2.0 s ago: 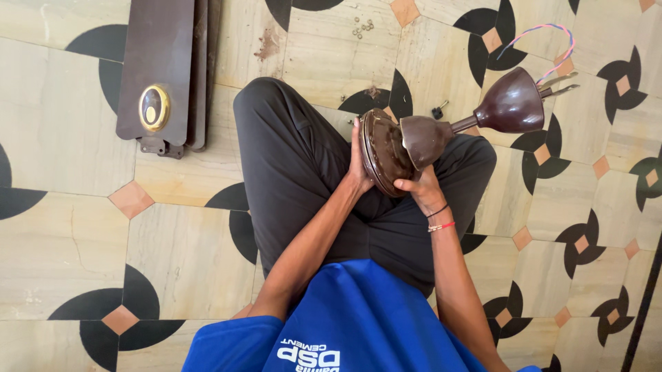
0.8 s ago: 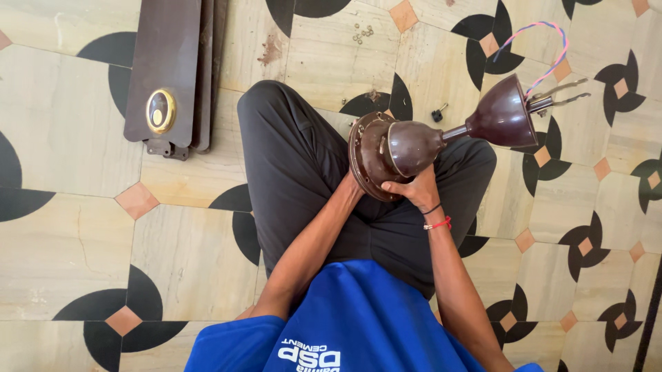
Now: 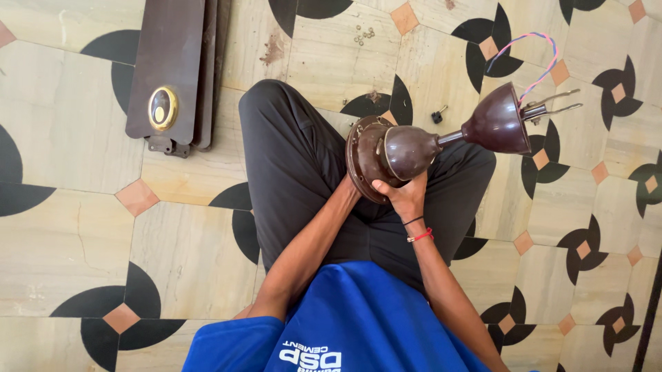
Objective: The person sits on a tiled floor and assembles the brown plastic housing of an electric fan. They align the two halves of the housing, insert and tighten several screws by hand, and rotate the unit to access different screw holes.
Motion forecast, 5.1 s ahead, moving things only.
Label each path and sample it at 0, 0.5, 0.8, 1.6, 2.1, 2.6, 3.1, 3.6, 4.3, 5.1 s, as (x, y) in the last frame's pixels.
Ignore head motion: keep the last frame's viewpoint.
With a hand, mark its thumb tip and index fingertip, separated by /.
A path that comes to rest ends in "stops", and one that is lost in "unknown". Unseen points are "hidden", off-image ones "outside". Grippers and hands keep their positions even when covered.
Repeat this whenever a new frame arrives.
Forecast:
brown ceiling fan motor housing with downrod and canopies: (394, 155) (396, 155) (393, 153) (400, 160) (402, 162) (414, 163) (397, 132) (447, 76) (420, 73) (422, 80)
left hand: (360, 126)/(391, 126) (361, 125)/(390, 126) (362, 125)/(390, 125) (365, 125)/(390, 126) (341, 136)/(391, 122) (357, 163)/(387, 157) (346, 155)/(379, 136) (395, 90)/(417, 72) (366, 88)/(393, 79) (367, 92)/(394, 83)
right hand: (375, 181)/(398, 153) (365, 194)/(400, 159) (361, 190)/(401, 155) (369, 204)/(402, 160) (374, 209)/(401, 162) (386, 211)/(410, 162) (371, 179)/(394, 131) (410, 121)/(431, 80) (397, 118)/(417, 74) (396, 131)/(419, 81)

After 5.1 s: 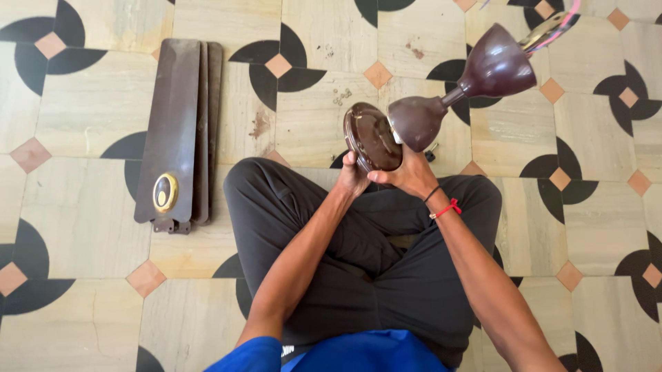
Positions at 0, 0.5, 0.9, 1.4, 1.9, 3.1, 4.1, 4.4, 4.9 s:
brown ceiling fan motor housing with downrod and canopies: (393, 130) (390, 126) (393, 126) (390, 125) (386, 125) (393, 144) (394, 145) (393, 144) (381, 139)
left hand: (351, 151)/(377, 139) (349, 148)/(375, 135) (351, 146)/(376, 135) (345, 144)/(375, 134) (338, 143)/(371, 129) (377, 129)/(363, 118) (388, 125)/(369, 107) (386, 124)/(371, 107) (373, 118)/(368, 103)
right hand: (370, 176)/(387, 132) (360, 166)/(387, 134) (358, 161)/(390, 136) (354, 160)/(386, 132) (353, 162)/(384, 129) (455, 125)/(443, 140) (441, 138)/(429, 139) (418, 148)/(412, 160) (367, 171)/(375, 92)

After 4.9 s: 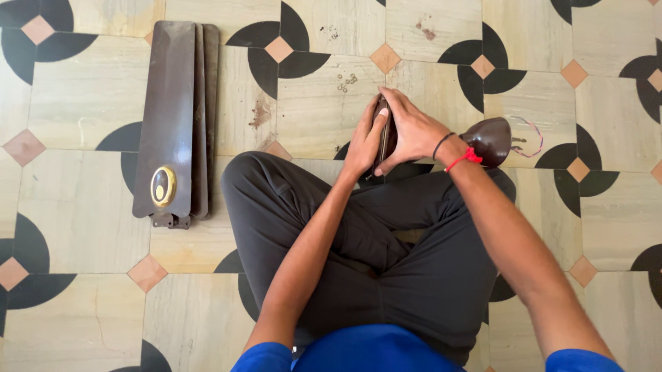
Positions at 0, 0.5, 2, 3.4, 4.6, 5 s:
left hand: (382, 113)/(376, 97) (380, 115)/(376, 96) (380, 101)/(378, 93) (388, 100)/(383, 90) stops
right hand: (376, 174)/(383, 86) (380, 170)/(393, 85) (378, 181)/(392, 94) (387, 162)/(395, 84) (385, 162)/(397, 93) (381, 168)/(399, 90)

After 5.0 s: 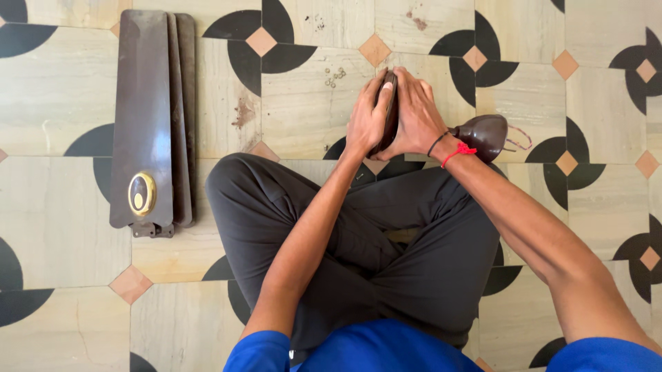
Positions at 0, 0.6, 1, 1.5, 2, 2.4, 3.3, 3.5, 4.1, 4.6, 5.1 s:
brown ceiling fan motor housing with downrod and canopies: (393, 118) (390, 115) (400, 108) (396, 107) (386, 115) (384, 118) (387, 108) (386, 108) (383, 113) (372, 111) (356, 114)
left hand: (387, 85)/(383, 67) (386, 80)/(379, 66) (389, 83)/(383, 67) (390, 84)/(383, 66) (379, 79)/(372, 61) (381, 79)/(378, 63) (381, 75)/(376, 64) (383, 79)/(377, 67) (378, 80)/(372, 67) (361, 78)/(365, 68) (314, 82)/(334, 78)
right hand: (376, 154)/(396, 69) (367, 152)/(395, 74) (385, 140)/(400, 57) (385, 141)/(389, 72) (373, 159)/(387, 68) (366, 160)/(391, 78) (375, 138)/(397, 53) (372, 143)/(396, 58) (370, 151)/(387, 63) (357, 155)/(379, 65) (331, 151)/(345, 68)

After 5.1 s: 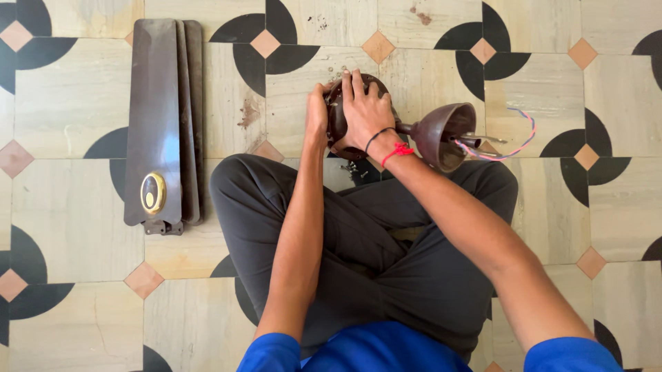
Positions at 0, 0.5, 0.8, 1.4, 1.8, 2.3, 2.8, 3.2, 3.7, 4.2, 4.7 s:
brown ceiling fan motor housing with downrod and canopies: (362, 116) (365, 122) (366, 125) (368, 126) (362, 119) (399, 122) (404, 125) (402, 122) (413, 119) (399, 116) (386, 119)
left hand: (321, 85)/(341, 81) (321, 88)/(342, 85) (322, 88)/(343, 86) (328, 92)/(347, 89) (332, 93)/(346, 84) (384, 98)/(380, 78) (398, 90)/(393, 74) (399, 88)/(396, 72) (421, 109)/(404, 78) (413, 119)/(384, 80) (392, 95)/(369, 74)
right hand: (337, 153)/(349, 71) (336, 146)/(352, 77) (345, 132)/(355, 78) (342, 132)/(357, 77) (349, 157)/(356, 77) (387, 157)/(397, 75) (389, 168)/(407, 75) (388, 158)/(406, 68) (401, 156)/(418, 69) (389, 159)/(398, 74) (377, 161)/(387, 67)

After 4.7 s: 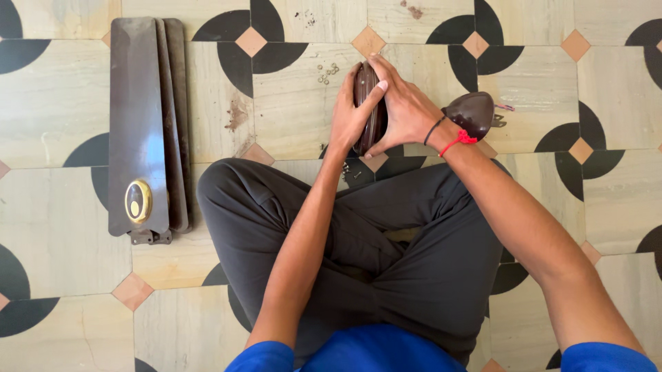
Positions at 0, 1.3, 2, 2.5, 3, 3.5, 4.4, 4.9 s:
brown ceiling fan motor housing with downrod and canopies: (376, 112) (377, 102) (380, 98) (380, 87) (393, 97) (400, 102) (397, 86) (392, 84)
small metal screw: hidden hidden hidden (405, 131) (399, 161) (417, 73) (433, 92) (431, 110)
left hand: (382, 86)/(357, 62) (373, 70)/(361, 49) (380, 70)/(368, 38) (357, 53)/(349, 33) (387, 74)/(372, 45) (403, 82)/(388, 48) (396, 46)/(378, 29) (387, 42)/(372, 27)
right hand: (368, 157)/(375, 55) (370, 143)/(379, 46) (365, 149)/(397, 81) (402, 135)/(408, 129) (389, 167)/(396, 163) (420, 73)/(419, 67) (436, 93)/(435, 90) (433, 111)/(432, 106)

